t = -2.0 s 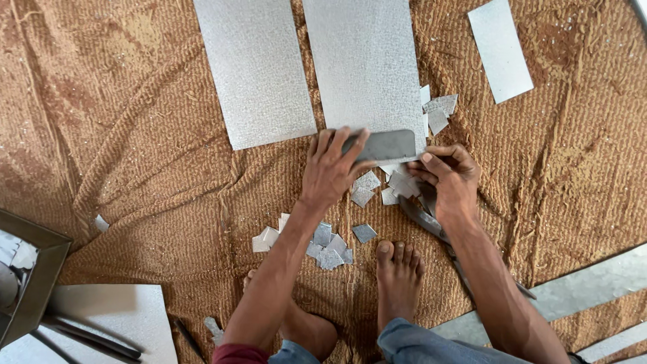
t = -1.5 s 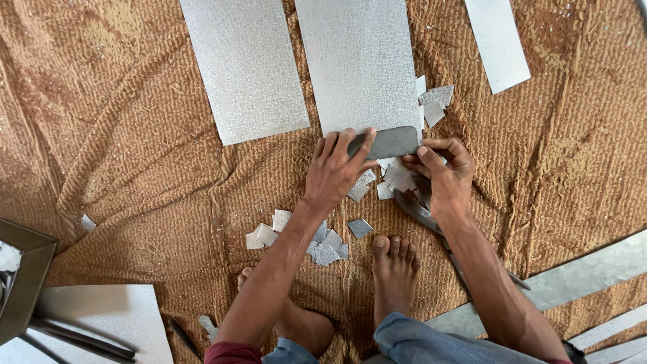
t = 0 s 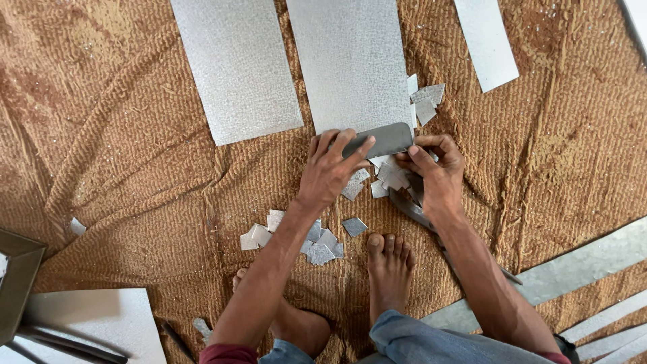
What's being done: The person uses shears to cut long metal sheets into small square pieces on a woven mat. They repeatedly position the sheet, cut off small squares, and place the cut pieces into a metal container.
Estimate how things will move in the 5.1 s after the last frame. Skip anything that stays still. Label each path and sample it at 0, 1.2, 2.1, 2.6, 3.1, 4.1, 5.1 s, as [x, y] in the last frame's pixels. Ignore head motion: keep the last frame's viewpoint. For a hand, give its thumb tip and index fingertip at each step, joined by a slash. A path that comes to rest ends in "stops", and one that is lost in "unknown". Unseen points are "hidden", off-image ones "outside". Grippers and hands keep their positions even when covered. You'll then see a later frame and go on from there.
large dark metal shears: [429, 222] [429, 222] [429, 222] [423, 232] [418, 242] [411, 207] [422, 213]
long silver metal sheet: [350, 63] [355, 64] [345, 45] outside [341, 14] [343, 50] [349, 67]
left hand: [366, 164]/[374, 142] [375, 172]/[361, 149] [361, 159]/[396, 149] [361, 156]/[398, 148] [373, 158]/[407, 150] [369, 164]/[399, 158] [374, 166]/[373, 160]
right hand: [413, 149]/[418, 143] [412, 147]/[417, 140] [436, 157]/[441, 149] [440, 296]/[462, 274] [418, 304]/[421, 317] [422, 291]/[423, 251] [450, 307]/[439, 278]

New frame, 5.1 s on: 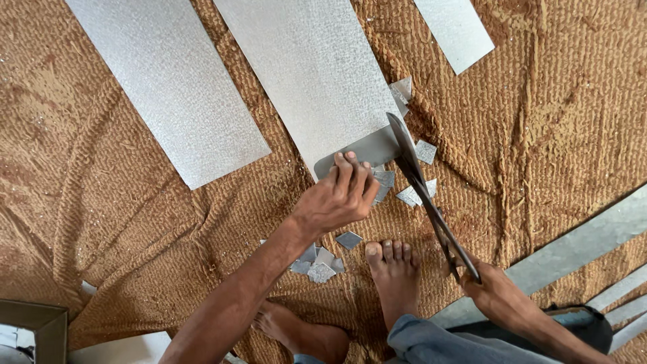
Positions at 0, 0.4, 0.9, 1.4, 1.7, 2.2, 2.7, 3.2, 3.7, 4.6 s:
gray rounded notched metal template: [360, 154] [375, 145] [377, 144] [378, 144] [379, 144] [382, 137] [385, 140] [387, 140] [387, 139] [399, 133]
large dark metal shears: [425, 197] [423, 216] [410, 200] [411, 200] [412, 199] [420, 207] [411, 202] [412, 204] [414, 202] [424, 210]
long silver metal sheet: [308, 71] [318, 66] [318, 67] [321, 69] [325, 71] [326, 63] [325, 66] [328, 70] [332, 70] [347, 67]
left hand: [359, 169]/[356, 163] [371, 163]/[368, 158] [371, 160]/[366, 161] [375, 162]/[365, 163] [368, 161]/[362, 165] [369, 160]/[364, 164] [373, 166]/[370, 170] [372, 165]/[372, 169] [370, 165]/[372, 169] [361, 162]/[359, 163]
right hand: [469, 290]/[453, 261] [464, 306]/[451, 265] [458, 297]/[436, 238] [450, 303]/[437, 248] [450, 296]/[434, 266] [469, 300]/[450, 261] [455, 294]/[437, 237] [451, 297]/[436, 263] [452, 291]/[439, 272] [474, 304]/[452, 265]

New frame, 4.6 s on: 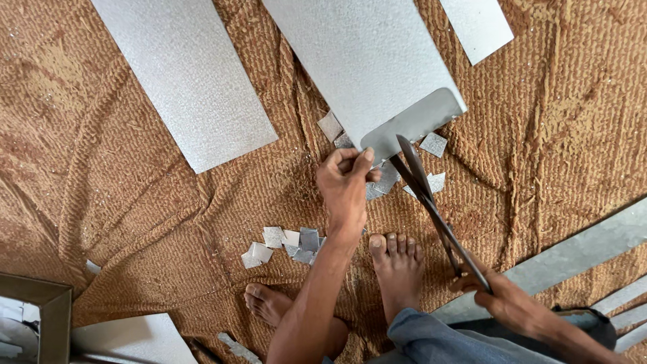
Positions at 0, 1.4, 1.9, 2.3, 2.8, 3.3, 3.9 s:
gray rounded notched metal template: [409, 125] [389, 113] [370, 127] [414, 143] [225, 142] [203, 155] [175, 209]
large dark metal shears: [430, 205] [452, 208] [434, 218] stops
long silver metal sheet: [359, 56] [336, 35] [304, 28] [334, 9] outside [556, 119] [556, 119]
left hand: [369, 153]/[366, 154] [352, 140]/[352, 144] [342, 144]/[343, 145] [378, 159]/[381, 159] [198, 157]/[199, 147] [165, 164]/[167, 153] [208, 154]/[184, 143]
right hand: [476, 302]/[456, 263] [480, 288]/[488, 258] [490, 86]/[490, 101] [394, 14]/[409, 39] [389, 246]/[384, 227] [388, 243]/[388, 221] [301, 151]/[285, 122]

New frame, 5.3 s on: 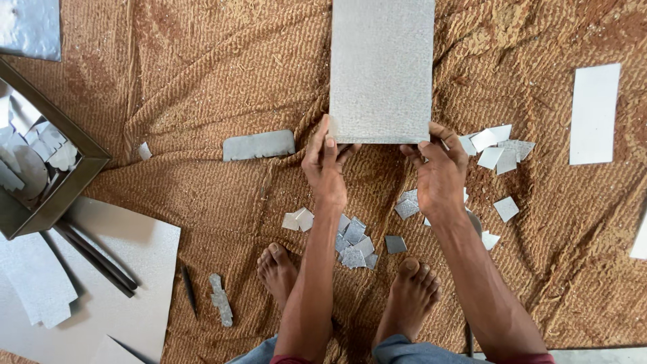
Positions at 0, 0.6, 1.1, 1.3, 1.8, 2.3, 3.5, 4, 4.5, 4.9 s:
gray rounded notched metal template: [259, 146] [259, 146] [259, 146] [259, 146] [259, 146] [259, 146] [259, 146] [263, 145] [260, 120] [413, 146]
long silver metal sheet: [382, 69] [384, 72] [384, 73] [384, 71] [384, 74] [384, 74] [391, 56] [403, 73] [403, 75] [401, 65]
left hand: [332, 139]/[326, 120] [338, 141]/[330, 127] [343, 143]/[332, 125] [343, 145]/[333, 127] [343, 142]/[332, 124] [344, 144]/[331, 127] [351, 141]/[338, 127] [278, 141]/[270, 115] [254, 129]/[252, 125] [394, 159]/[402, 152]
right hand: [424, 141]/[429, 131] [429, 134]/[432, 134] [434, 133]/[429, 136] [427, 133]/[423, 136] [421, 139]/[434, 116] [419, 144]/[414, 127] [434, 134]/[440, 129] [453, 152]/[458, 146] [451, 158]/[453, 156] [449, 160]/[455, 156]

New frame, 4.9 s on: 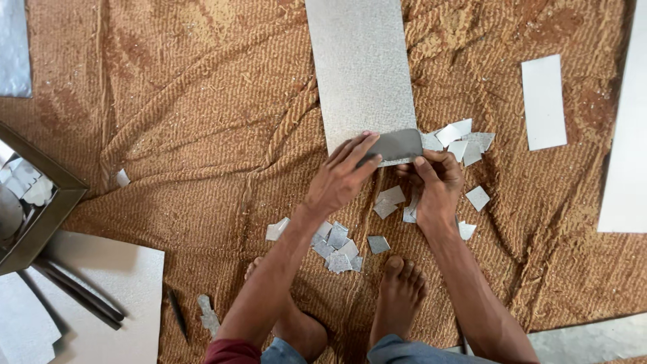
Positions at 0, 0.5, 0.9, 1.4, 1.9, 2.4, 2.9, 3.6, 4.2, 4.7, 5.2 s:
gray rounded notched metal template: [384, 148] [380, 153] [379, 154] [376, 153] [376, 154] [378, 152] [377, 150] [392, 152] [398, 163] [395, 166] [394, 167]
large dark metal shears: [460, 334] [460, 334] [460, 334] [460, 334] [460, 334] [460, 334] [460, 334] [465, 276] [456, 269] [440, 227] [439, 224]
long silver metal sheet: [362, 73] [363, 78] [362, 79] [365, 81] [365, 81] [364, 79] [363, 77] [370, 78] [373, 89] [370, 95] [371, 99]
left hand: [369, 163]/[375, 155] [366, 170]/[366, 162] [364, 170]/[364, 166] [369, 169]/[366, 167] [370, 175]/[370, 167] [372, 165]/[375, 160] [371, 161]/[407, 156] [390, 176]/[415, 164] [397, 183]/[422, 174] [390, 181]/[415, 176] [389, 183]/[415, 178]
right hand: [420, 159]/[424, 154] [421, 161]/[424, 154] [420, 162]/[423, 153] [419, 161]/[423, 154] [420, 162]/[424, 154] [423, 160]/[426, 152] [464, 188]/[465, 180] [463, 351]/[452, 339] [455, 342]/[464, 327] [445, 316]/[449, 274] [446, 314]/[444, 285]

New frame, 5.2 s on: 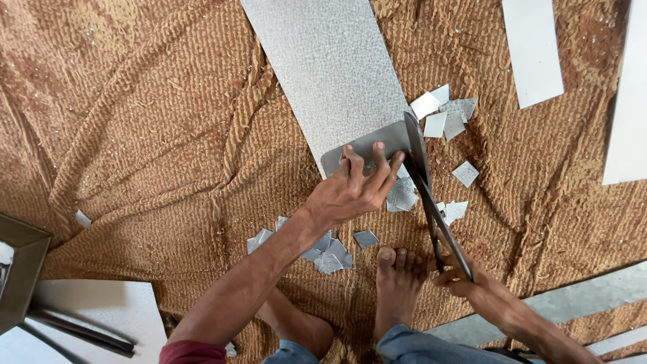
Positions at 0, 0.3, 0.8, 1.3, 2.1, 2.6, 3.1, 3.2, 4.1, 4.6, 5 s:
gray rounded notched metal template: [369, 148] [368, 148] [368, 150] [368, 147] [381, 142] [390, 138] stops
large dark metal shears: [428, 200] [425, 198] [425, 198] [427, 197] [424, 207] [423, 199] [424, 202] [429, 200] [424, 202] [416, 203] [414, 204]
long silver metal sheet: [329, 71] [328, 71] [328, 73] [332, 74] [338, 72] [345, 71] [347, 72] stops
left hand: [367, 164]/[394, 155] [368, 166]/[394, 155] [367, 166]/[394, 157] [367, 164]/[370, 157] [373, 164]/[370, 163] [386, 162]/[379, 160] [389, 162]/[375, 166] [386, 160]/[376, 167] [375, 163]/[372, 168] [378, 164]/[375, 170] [382, 166]/[378, 170]
right hand: [448, 285]/[443, 253] [448, 290]/[439, 256] [446, 290]/[441, 260] [450, 293]/[441, 276] [445, 300]/[447, 247] [449, 295]/[448, 233] [447, 286]/[443, 248] [459, 289]/[445, 258] [460, 288]/[443, 257] [448, 291]/[440, 232] [441, 295]/[436, 235]

